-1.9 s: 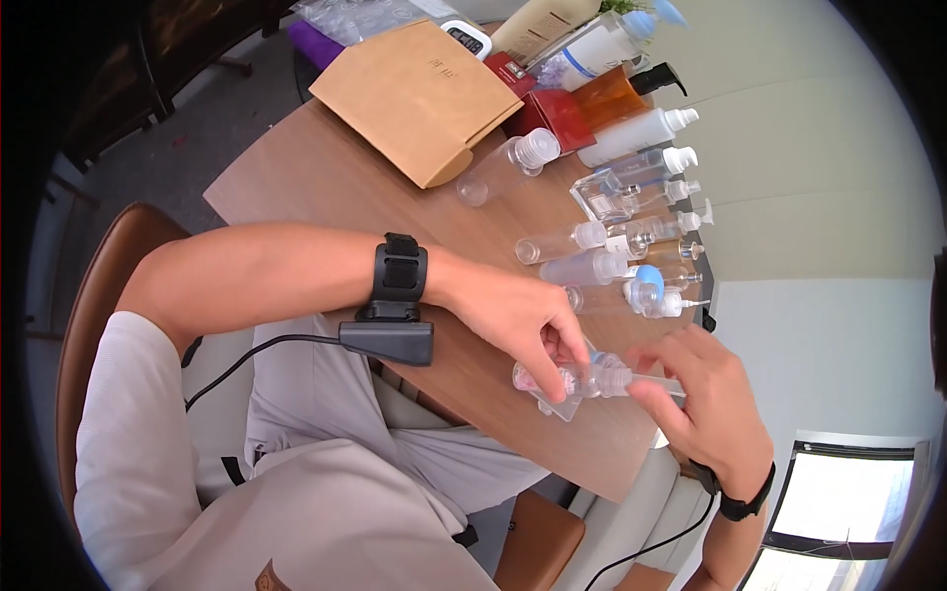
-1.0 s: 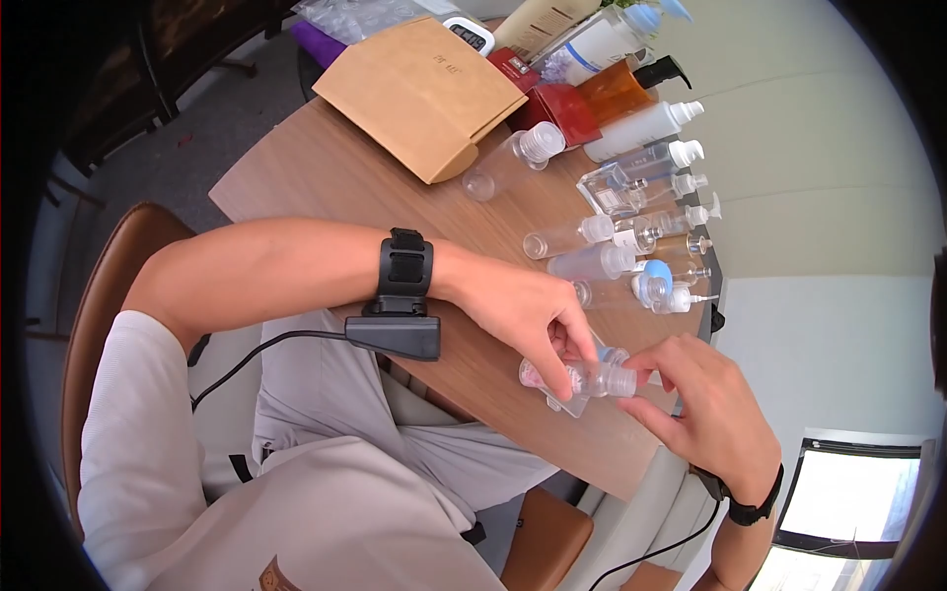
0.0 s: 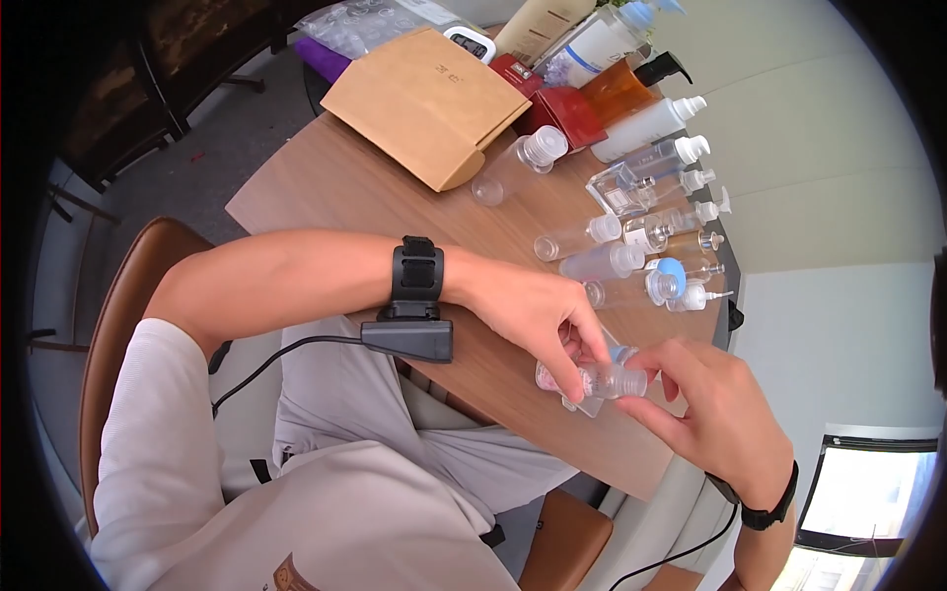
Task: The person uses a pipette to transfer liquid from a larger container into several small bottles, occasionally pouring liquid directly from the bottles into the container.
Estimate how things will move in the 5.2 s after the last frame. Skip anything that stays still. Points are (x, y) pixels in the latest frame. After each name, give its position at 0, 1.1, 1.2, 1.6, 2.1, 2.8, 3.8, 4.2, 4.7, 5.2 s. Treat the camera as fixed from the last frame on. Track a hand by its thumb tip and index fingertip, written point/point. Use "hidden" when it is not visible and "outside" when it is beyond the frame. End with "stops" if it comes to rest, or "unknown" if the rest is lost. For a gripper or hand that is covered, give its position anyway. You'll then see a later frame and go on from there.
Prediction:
small capped bottle with pink label: (592, 380) (590, 202) (578, 204) (553, 210) stops
clear plastic bottle: (512, 170) (512, 170) (512, 170) (512, 170) (512, 170) (512, 174) (590, 368) (571, 359) (538, 362) (551, 351)
translucent bottle cap: (549, 143) (549, 143) (549, 143) (549, 143) (549, 143) (553, 146) (688, 360) (673, 350) (681, 356) (689, 362)
left hand: (576, 403)/(588, 383) (568, 413)/(577, 391) (566, 411)/(576, 389) (566, 410)/(579, 390) (565, 410)/(579, 390) (570, 411)/(577, 389) (576, 402)/(610, 365) (567, 403)/(602, 373) (554, 396)/(577, 381) (564, 392)/(584, 376)
right hand: (632, 399)/(653, 373) (640, 195)/(655, 178) (631, 191)/(641, 180) (590, 205)/(611, 192) (584, 217)/(606, 193) (567, 160)/(583, 140) (695, 371)/(723, 374) (663, 360)/(709, 381) (658, 381)/(676, 369) (657, 393)/(668, 359)

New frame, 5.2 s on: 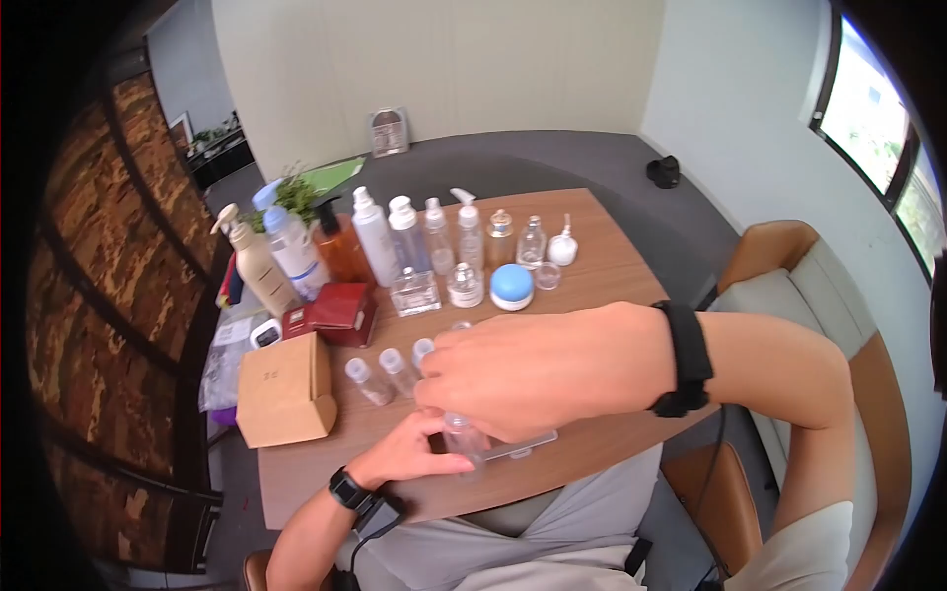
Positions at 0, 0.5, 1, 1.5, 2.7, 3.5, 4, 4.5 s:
clear plastic bottle: (463, 442) (468, 438) (472, 433) (470, 431) (480, 426) stops
translucent bottle cap: (455, 402) (458, 401) (465, 387) (580, 303) (558, 397) stops
left hand: (472, 467)/(483, 440) (476, 467)/(481, 445) (475, 464)/(480, 444) (474, 464)/(480, 444) (477, 459)/(480, 416) (473, 448)/(465, 427) (474, 448)/(462, 435) (466, 447)/(471, 434)
right hand: (483, 427)/(468, 399) (453, 432)/(449, 391) (484, 402)/(461, 381) (585, 312)/(578, 290) (567, 296)/(573, 313) (582, 323)/(531, 368) (546, 322)/(540, 371) (540, 331)/(548, 372)

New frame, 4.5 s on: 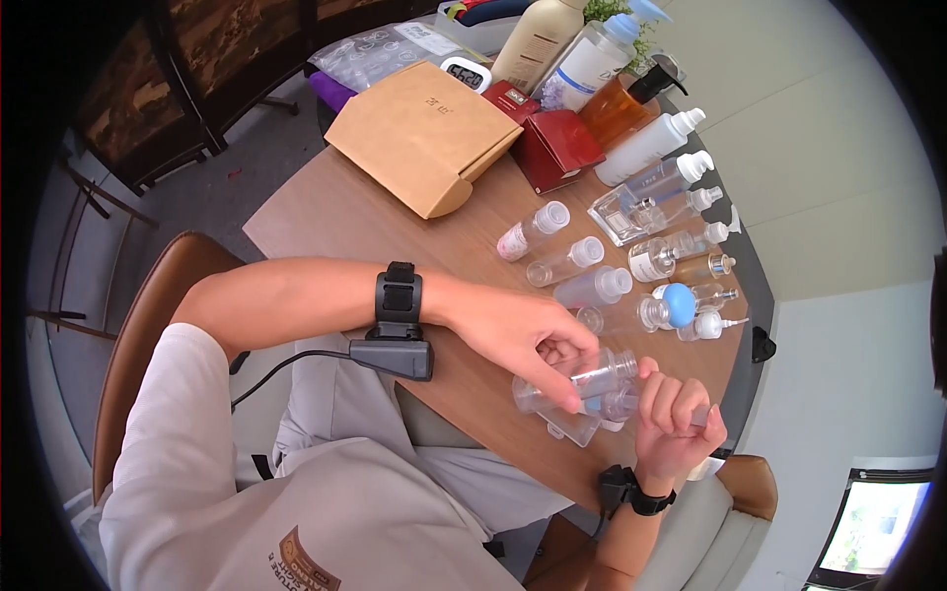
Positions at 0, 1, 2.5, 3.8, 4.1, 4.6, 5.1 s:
left hand: (573, 408)/(567, 390) (566, 410)/(567, 387) (562, 411)/(564, 387) (560, 410)/(545, 376) (570, 408)/(568, 384) (564, 413)/(558, 384) (548, 421)/(589, 391)
right hand: (724, 406)/(681, 428) (718, 414)/(681, 434) (720, 411)/(677, 431) (763, 398)/(731, 424) (767, 393)/(737, 417) (742, 379)/(729, 404) (738, 380)/(727, 402)

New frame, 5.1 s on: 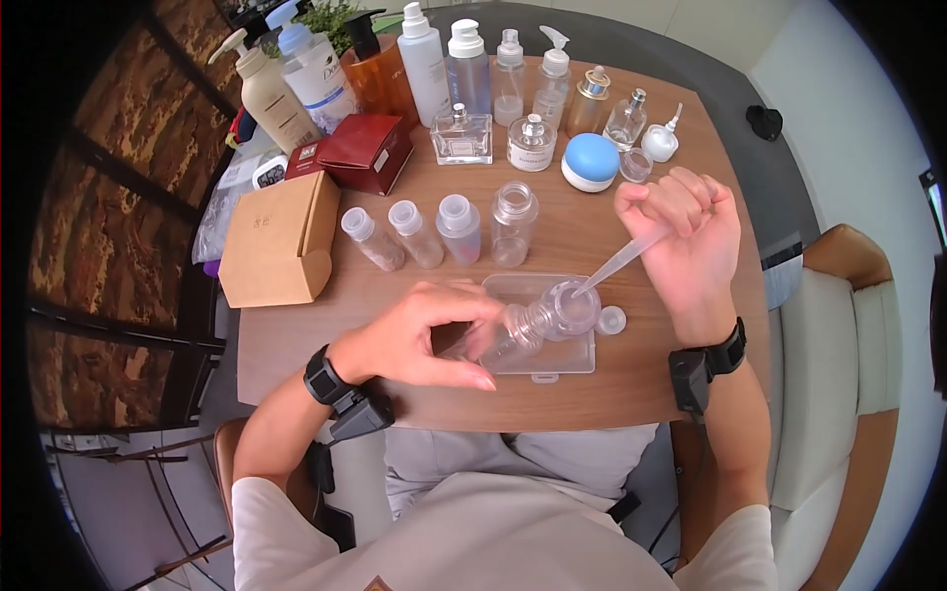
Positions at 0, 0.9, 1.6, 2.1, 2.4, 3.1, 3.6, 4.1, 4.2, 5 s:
clear plastic pipette: (636, 248) (623, 242) (621, 264) (618, 267) (618, 267) hidden hidden hidden hidden (673, 243)
left hand: (491, 387)/(514, 330) (496, 382)/(485, 338) (491, 376)/(505, 322) (492, 374)/(511, 317) (493, 375)/(511, 317) (493, 374)/(510, 316) (494, 374)/(512, 316) (492, 374)/(511, 317) stops
right hand: (699, 177)/(708, 213) (705, 167)/(696, 211) (733, 183)/(700, 237) (735, 187)/(698, 244) (735, 186)/(697, 244) unknown

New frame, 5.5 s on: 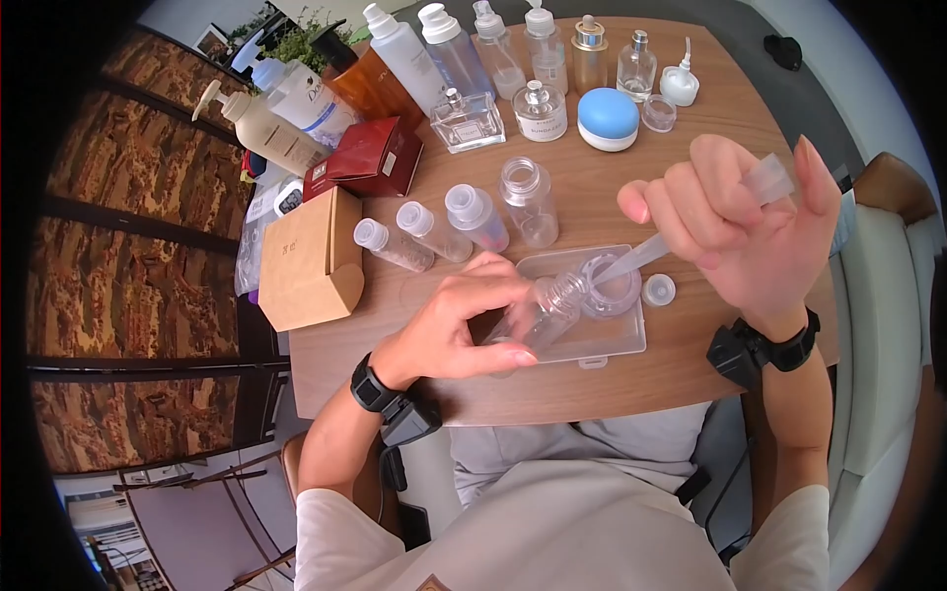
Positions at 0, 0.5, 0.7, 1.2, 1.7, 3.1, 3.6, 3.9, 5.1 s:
clear plastic pipette: (673, 238) (661, 247) (653, 251) (638, 253) (629, 255) (652, 246) (630, 260) (632, 260) hidden
right hand: (811, 126)/(765, 219) (804, 139)/(746, 234) (795, 144)/(728, 244) (749, 145)/(684, 255) (717, 147)/(663, 267) (746, 154)/(696, 252) (685, 191)/(667, 269) (685, 173)/(670, 262) unknown

